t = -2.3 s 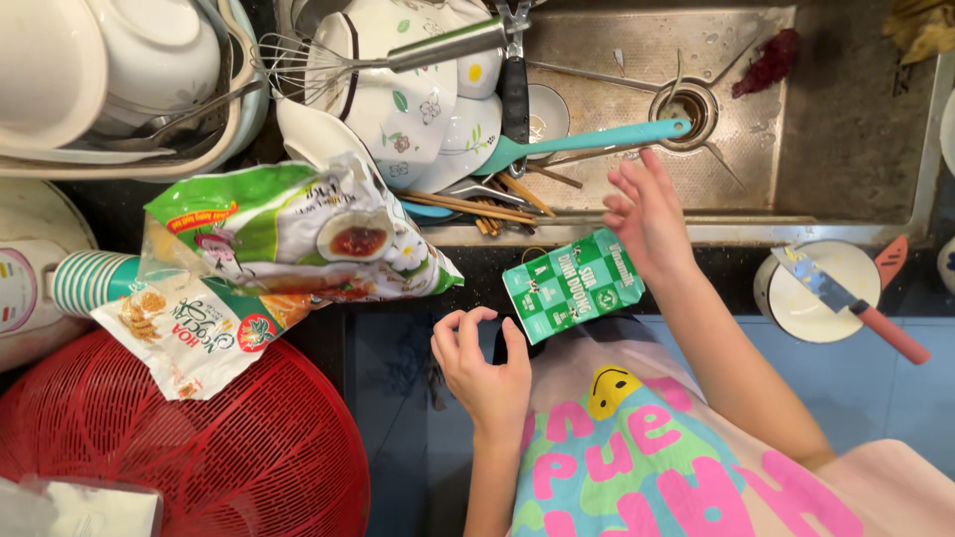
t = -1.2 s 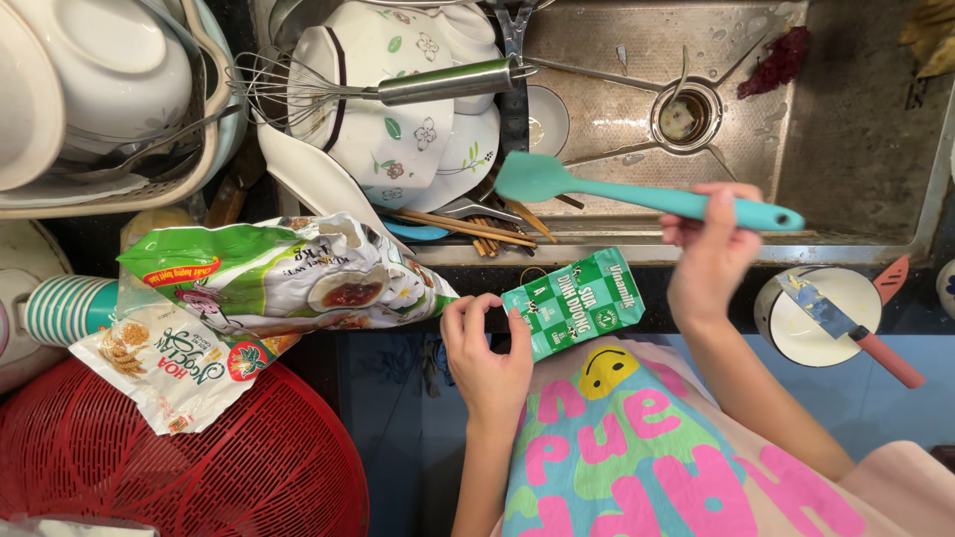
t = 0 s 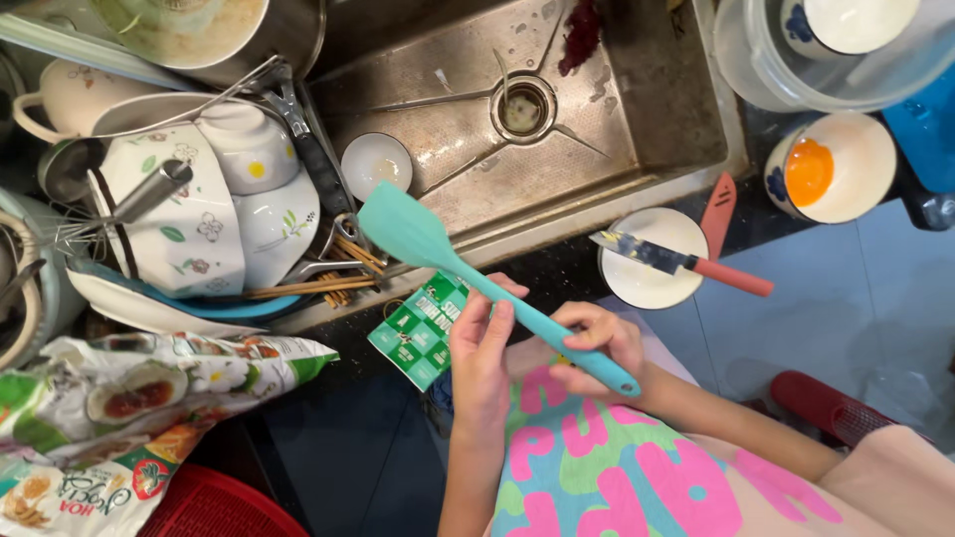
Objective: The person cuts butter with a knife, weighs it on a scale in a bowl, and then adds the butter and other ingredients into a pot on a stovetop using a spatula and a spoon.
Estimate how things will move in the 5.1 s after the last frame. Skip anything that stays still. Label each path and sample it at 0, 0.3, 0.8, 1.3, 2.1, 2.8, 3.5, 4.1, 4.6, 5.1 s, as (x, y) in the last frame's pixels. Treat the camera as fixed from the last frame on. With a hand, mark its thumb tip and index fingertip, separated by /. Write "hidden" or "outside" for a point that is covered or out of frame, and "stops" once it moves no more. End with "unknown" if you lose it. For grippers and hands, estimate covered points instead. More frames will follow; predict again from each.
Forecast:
teal silicone spatula: (489, 288) (536, 361) (703, 385) outside outside outside outside outside outside outside
blue-topped digital kitchen scale: (928, 149) (928, 149) (928, 149) (928, 149) (924, 137) (950, 183) outside (944, 213) (920, 145) outside
left hand: (511, 306)/(521, 289) (567, 383)/(579, 373) (773, 452)/(766, 415) outside (854, 194)/(826, 196) (882, 252)/(861, 251) (905, 260)/(875, 259) (893, 275)/(861, 274) (874, 198)/(844, 195) (937, 189)/(879, 186)
right hand: (557, 371)/(574, 341) (633, 448)/(621, 388) (821, 380)/(781, 391) outside outside outside outside outside outside outside

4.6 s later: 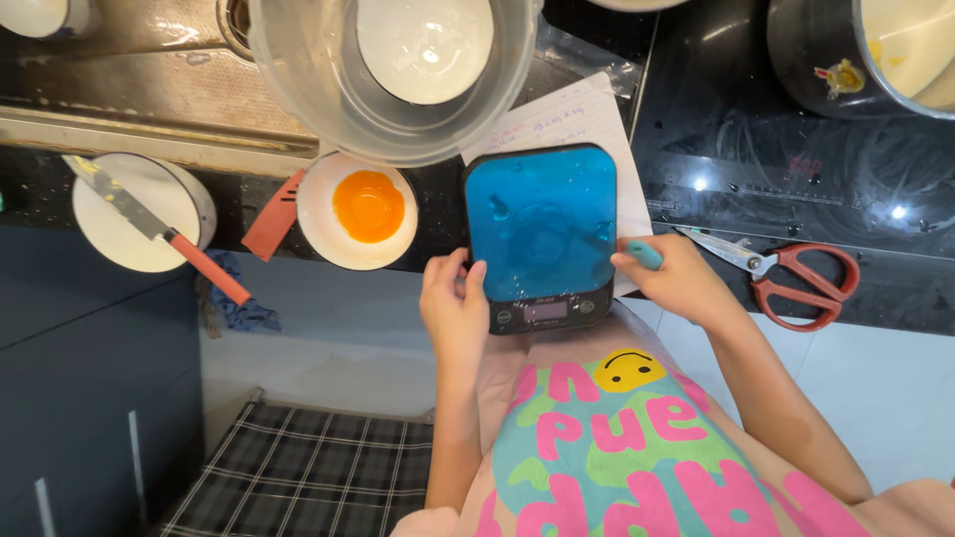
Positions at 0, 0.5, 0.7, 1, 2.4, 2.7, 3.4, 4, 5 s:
teal silicone spatula: (645, 255) (702, 278) (649, 296) (468, 378) outside outside outside outside outside
blue-topped digital kitchen scale: (542, 236) (542, 219) (525, 248) stops
left hand: (481, 265)/(466, 251) (491, 277)/(462, 252) (476, 338)/(454, 317) (397, 424)/(382, 411) outside outside outside outside outside
right hand: (615, 262)/(615, 258) (640, 248)/(648, 248) (594, 307)/(597, 305) (451, 414)/(461, 407) outside outside outside outside outside

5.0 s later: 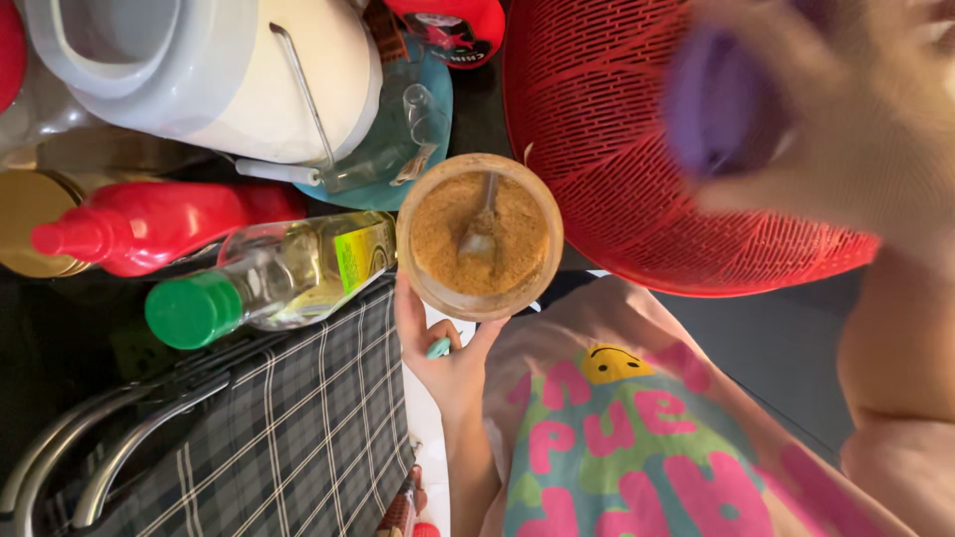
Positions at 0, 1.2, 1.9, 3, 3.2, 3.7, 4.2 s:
teal silicone spatula: (439, 349) (560, 465) outside outside outside outside outside
clear jar of brown sugar: (479, 236) (726, 451) outside outside outside outside outside
purple jar lid: (739, 92) (944, 31) hidden hidden hidden hidden hidden
left hand: (506, 318)/(405, 270) (623, 459)/(589, 363) outside outside outside outside outside
right hand: (705, 190)/(717, 18) (724, 520)/(769, 442) outside outside outside outside outside

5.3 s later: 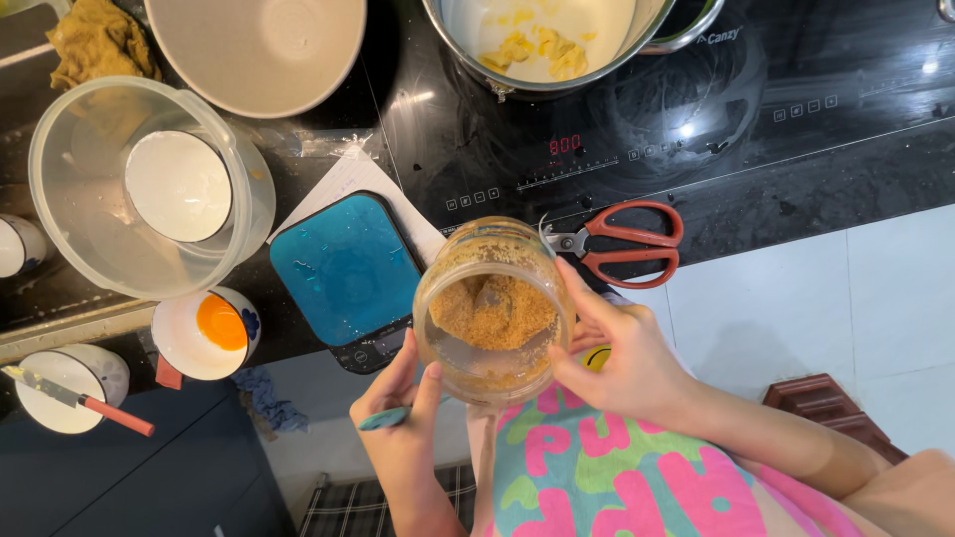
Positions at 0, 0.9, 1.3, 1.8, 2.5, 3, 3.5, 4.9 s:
teal silicone spatula: (388, 418) (386, 394) (386, 401) (383, 405) (323, 458) (221, 446) (212, 428) (252, 466)
clear jar of brown sugar: (492, 310) (485, 292) (483, 295) (489, 290) stops
small white bowl: (179, 185) (179, 185) (179, 185) (179, 185) (179, 185) (179, 185) (187, 180) (309, 292)
left hand: (438, 370)/(407, 334) (434, 346)/(402, 312) (429, 351)/(396, 314) (421, 353)/(387, 313) (333, 403)/(341, 369) (253, 397)/(278, 393) (241, 389)/(268, 392) (291, 423)/(316, 421)
right hand: (556, 356)/(560, 257) (551, 338)/(565, 242) (597, 225)/(575, 180) (557, 226)/(531, 187) outside/(612, 532) (221, 313)/(208, 277) (216, 235)/(134, 120) (414, 410)/(408, 365)

